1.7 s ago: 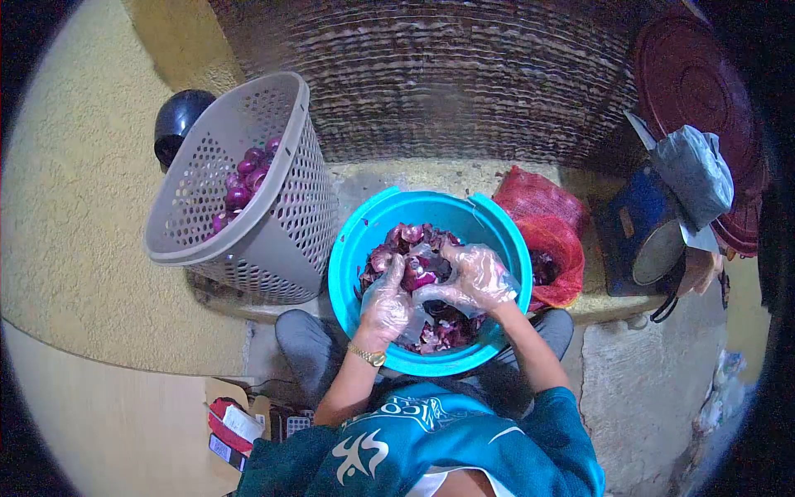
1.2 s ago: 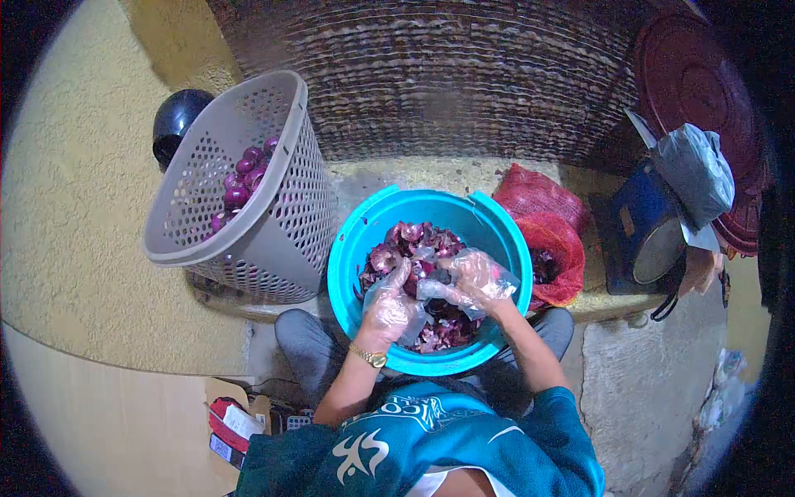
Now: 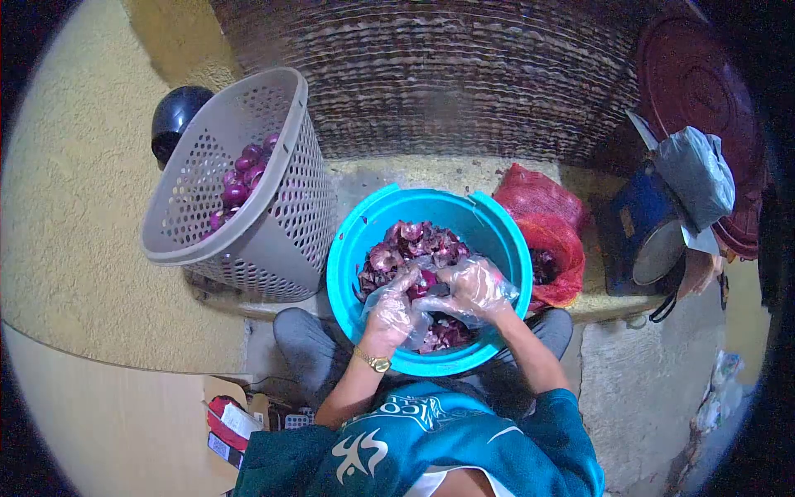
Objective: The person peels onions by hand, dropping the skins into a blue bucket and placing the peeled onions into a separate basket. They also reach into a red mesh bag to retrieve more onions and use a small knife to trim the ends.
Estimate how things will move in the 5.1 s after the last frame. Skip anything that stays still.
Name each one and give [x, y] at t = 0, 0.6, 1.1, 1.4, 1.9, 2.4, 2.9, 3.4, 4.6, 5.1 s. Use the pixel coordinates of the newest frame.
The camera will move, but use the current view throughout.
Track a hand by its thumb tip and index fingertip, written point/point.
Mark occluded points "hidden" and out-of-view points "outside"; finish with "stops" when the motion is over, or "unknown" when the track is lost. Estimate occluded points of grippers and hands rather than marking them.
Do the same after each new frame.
shiny purple onion: [421, 282] [399, 275] [415, 280] [423, 279] [424, 280] [412, 278] [405, 271] [421, 276] [407, 276] [400, 274]
left hand: [415, 285]/[422, 269] [384, 260]/[401, 251] [397, 268]/[415, 258] [403, 265]/[425, 259] [407, 266]/[424, 258] [393, 262]/[411, 254] [382, 259]/[403, 254] [405, 268]/[420, 257] [386, 259]/[405, 256] [378, 258]/[400, 250]
right hand: [424, 308]/[443, 279] [439, 296]/[460, 284] [429, 302]/[454, 269] [424, 304]/[447, 270] [427, 302]/[442, 270] [434, 318]/[450, 297] [442, 304]/[466, 280] [426, 301]/[451, 271] [433, 325]/[446, 303] [438, 303]/[462, 277]

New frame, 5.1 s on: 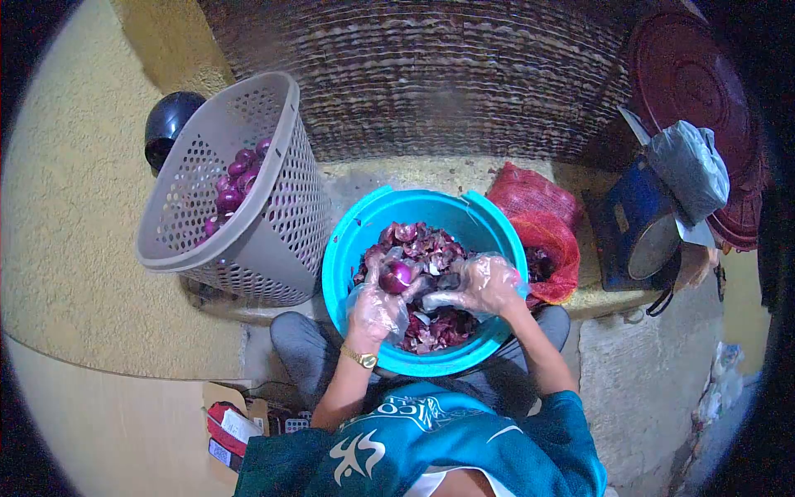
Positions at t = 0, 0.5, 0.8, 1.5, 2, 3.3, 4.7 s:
shiny purple onion: [395, 276] [409, 277] [411, 270] [413, 281] [385, 275] [409, 282] [409, 277]
small red-handled knife: [453, 280] [435, 268] [434, 272] [437, 288] hidden [438, 301] [437, 271]
left hand: [373, 260]/[394, 252] [402, 279]/[409, 260] [393, 271]/[402, 258] [390, 268]/[404, 258] [363, 262]/[384, 258] [391, 272]/[420, 272] [391, 272]/[409, 258]
right hand: [434, 304]/[457, 277] [408, 299]/[442, 271] [409, 292]/[436, 272] [421, 307]/[438, 288] [438, 304]/[454, 293] [428, 322]/[433, 299] [411, 294]/[444, 271]

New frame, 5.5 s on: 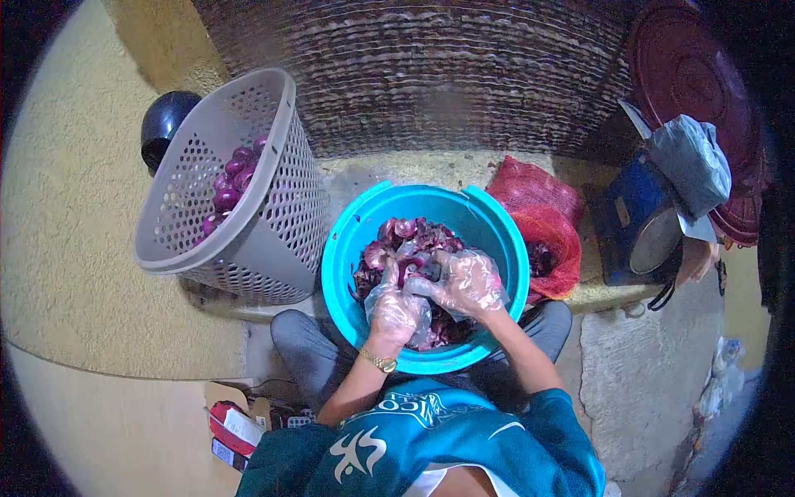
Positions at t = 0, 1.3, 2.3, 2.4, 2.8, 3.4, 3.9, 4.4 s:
left hand: [410, 276]/[402, 253] [397, 267]/[408, 248] [397, 267]/[412, 251] [396, 266]/[410, 251] [401, 267]/[407, 249] stops
right hand: [413, 284]/[443, 272] [419, 285]/[445, 269] [423, 291]/[449, 263] [422, 291]/[449, 262] [420, 279]/[435, 267] [427, 297]/[449, 269] [418, 293]/[447, 268] [420, 280]/[439, 275]

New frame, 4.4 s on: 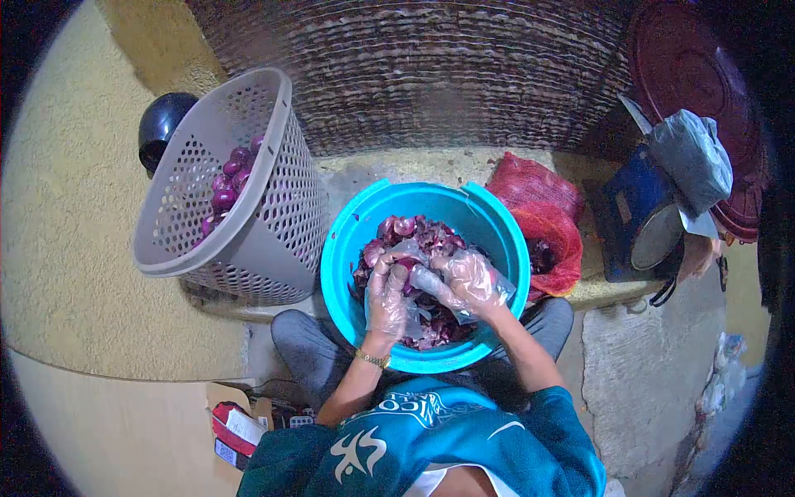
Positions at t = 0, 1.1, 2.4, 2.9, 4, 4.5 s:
shiny purple onion: [406, 272] [418, 279] [411, 287] [394, 279] [348, 228] [238, 160]
small red-handled knife: [441, 271] [442, 273] hidden hidden [490, 282] [486, 274]
left hand: [402, 266]/[409, 257] [398, 263]/[416, 258] [396, 265]/[409, 265] [370, 258]/[387, 255] [325, 225]/[346, 209] [399, 248]/[405, 225]
right hand: [420, 279]/[438, 274] [421, 297]/[441, 274] [426, 299]/[429, 280] [441, 302]/[460, 292] [494, 283]/[497, 264] [487, 275]/[485, 259]

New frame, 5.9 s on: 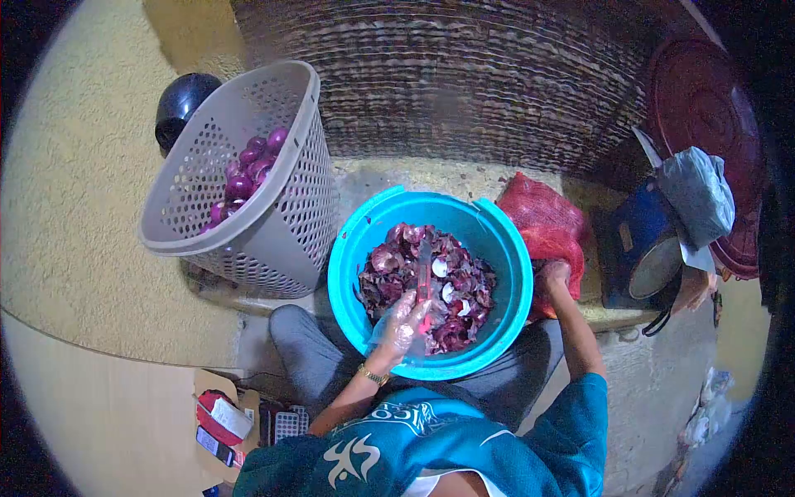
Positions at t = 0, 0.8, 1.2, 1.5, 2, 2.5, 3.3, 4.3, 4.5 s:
small red-handled knife: [424, 278] [426, 280] [427, 281] [426, 284] [427, 277] [454, 282] [466, 315] [450, 291] [449, 292]
dark unpeeled onion: hidden hidden hidden hidden [549, 289] [459, 296] [420, 292] [404, 294] [404, 293]
left hand: [427, 302]/[431, 293] [429, 300]/[433, 293] [431, 298]/[437, 290] [431, 303]/[437, 294] [431, 298]/[433, 296] [452, 308]/[451, 310] [438, 310]/[422, 272] [396, 286]/[397, 274] [392, 284]/[396, 274]
right hand: [543, 271]/[547, 270] [546, 286]/[549, 284] [539, 279]/[540, 276] [552, 292]/[555, 286] [550, 282]/[555, 267] [465, 272]/[443, 278] [470, 281]/[451, 278] [424, 301]/[427, 290] [423, 303]/[427, 288]

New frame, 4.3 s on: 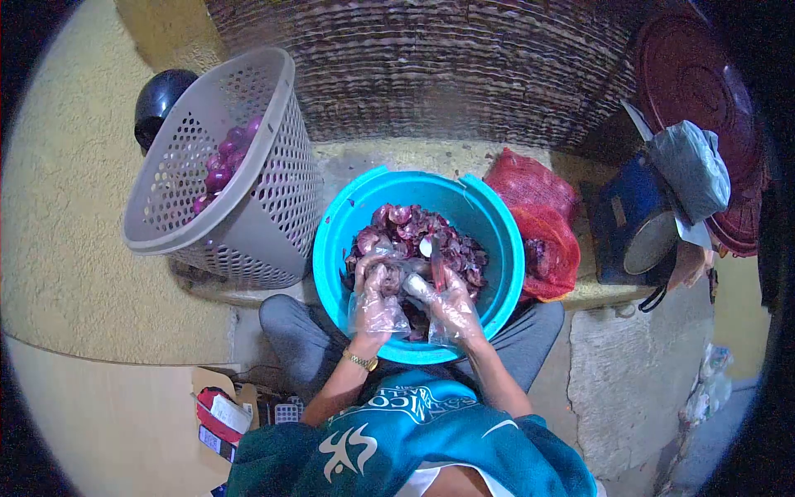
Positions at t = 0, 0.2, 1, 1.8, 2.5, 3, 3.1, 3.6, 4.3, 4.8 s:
small red-handled knife: [437, 271] [436, 272] [445, 272] [450, 275] [449, 277] [450, 287] [450, 287] [453, 283] [450, 275] [453, 269]
dark unpeeled onion: [390, 277] [390, 276] [418, 276] [416, 279] [408, 288] [397, 281] [398, 281] [393, 276] [382, 274] [385, 283]
left hand: [381, 269]/[382, 256] [378, 267]/[380, 256] [398, 273]/[400, 259] [390, 289]/[390, 270] [419, 309]/[415, 265] [409, 308]/[394, 254] [410, 310]/[394, 253] [398, 294]/[396, 255] [341, 268]/[381, 247] [348, 271]/[379, 255]
right hand: [411, 283]/[413, 271] [409, 285]/[414, 269] [405, 296]/[424, 254] [417, 294]/[426, 259] [429, 276]/[420, 269] [453, 268]/[441, 273] [453, 269]/[440, 272] [455, 277]/[445, 277] [458, 278]/[447, 265] [457, 287]/[448, 268]

